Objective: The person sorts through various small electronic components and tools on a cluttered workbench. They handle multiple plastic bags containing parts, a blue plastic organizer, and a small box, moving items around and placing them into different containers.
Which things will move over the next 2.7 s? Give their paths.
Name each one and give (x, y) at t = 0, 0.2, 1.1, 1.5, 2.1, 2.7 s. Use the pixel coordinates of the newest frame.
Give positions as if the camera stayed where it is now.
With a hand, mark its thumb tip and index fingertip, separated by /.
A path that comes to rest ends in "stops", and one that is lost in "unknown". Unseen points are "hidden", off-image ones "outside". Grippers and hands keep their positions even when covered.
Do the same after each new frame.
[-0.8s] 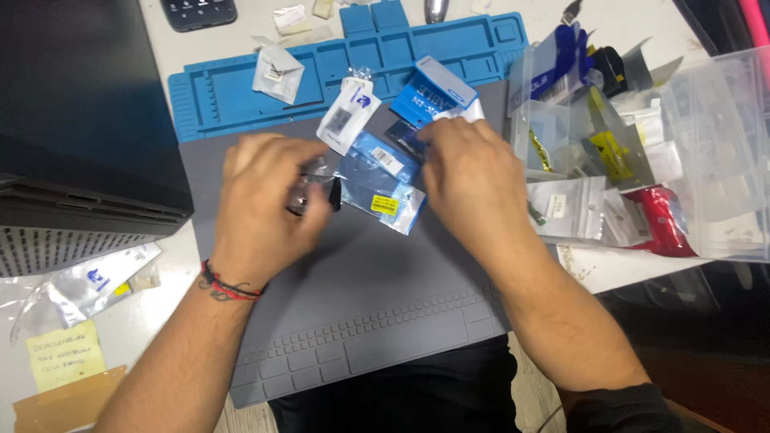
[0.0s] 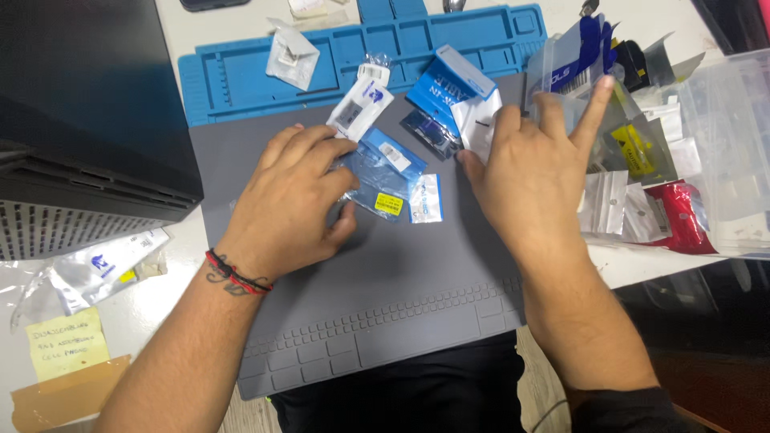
white plastic bag with a thin black part: (479, 124) (470, 128) (380, 167) (379, 161) (580, 142) (741, 150)
left hand: (353, 207)/(349, 190) (361, 201)/(349, 189) (353, 166)/(349, 155) (340, 154)/(345, 148) (356, 195)/(354, 161) (366, 192)/(357, 164)
right hand: (458, 152)/(510, 125) (461, 151)/(500, 140) (384, 185)/(412, 123) (395, 156)/(404, 138) (637, 147)/(634, 135) outside

